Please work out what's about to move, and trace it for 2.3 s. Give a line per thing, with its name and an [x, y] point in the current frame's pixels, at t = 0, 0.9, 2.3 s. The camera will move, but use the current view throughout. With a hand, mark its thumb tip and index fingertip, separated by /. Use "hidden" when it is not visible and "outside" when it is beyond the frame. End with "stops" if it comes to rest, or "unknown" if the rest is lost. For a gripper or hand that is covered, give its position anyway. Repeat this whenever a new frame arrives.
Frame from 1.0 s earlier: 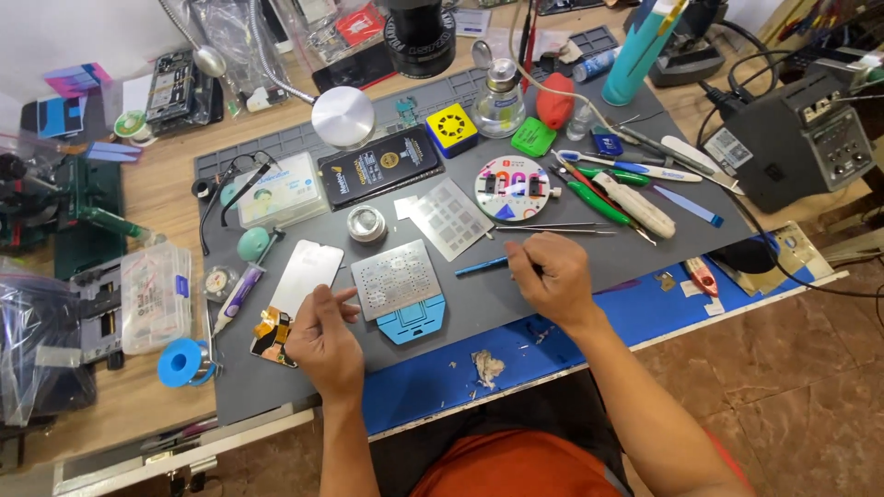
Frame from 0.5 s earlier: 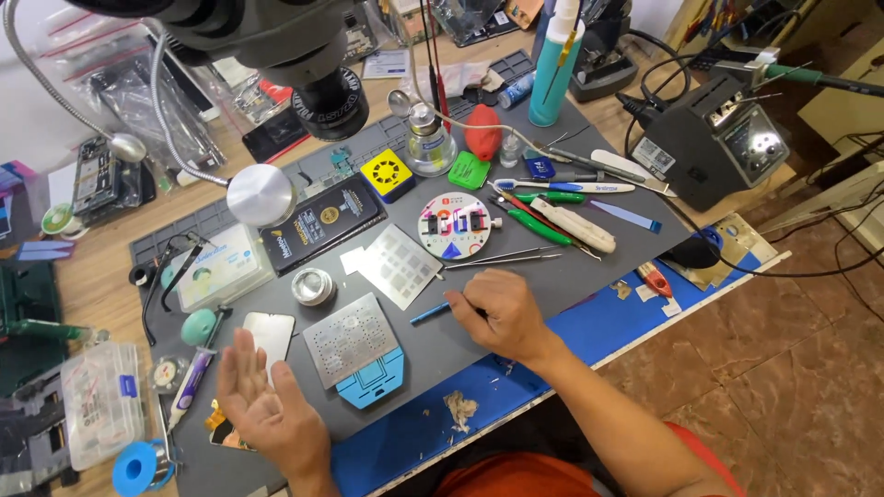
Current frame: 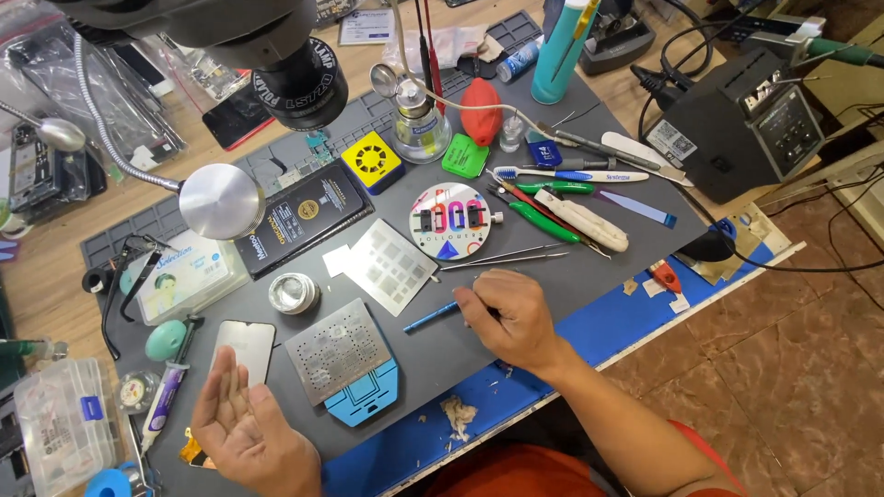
slim metal blade tool with dark handle: [577, 141] [575, 135] [482, 265]
left hand: [253, 390]/[215, 376] [260, 379]/[224, 371] [279, 380]/[281, 361]
right hand: [460, 293]/[482, 327] [586, 140]/[589, 133] [500, 277]/[488, 249]

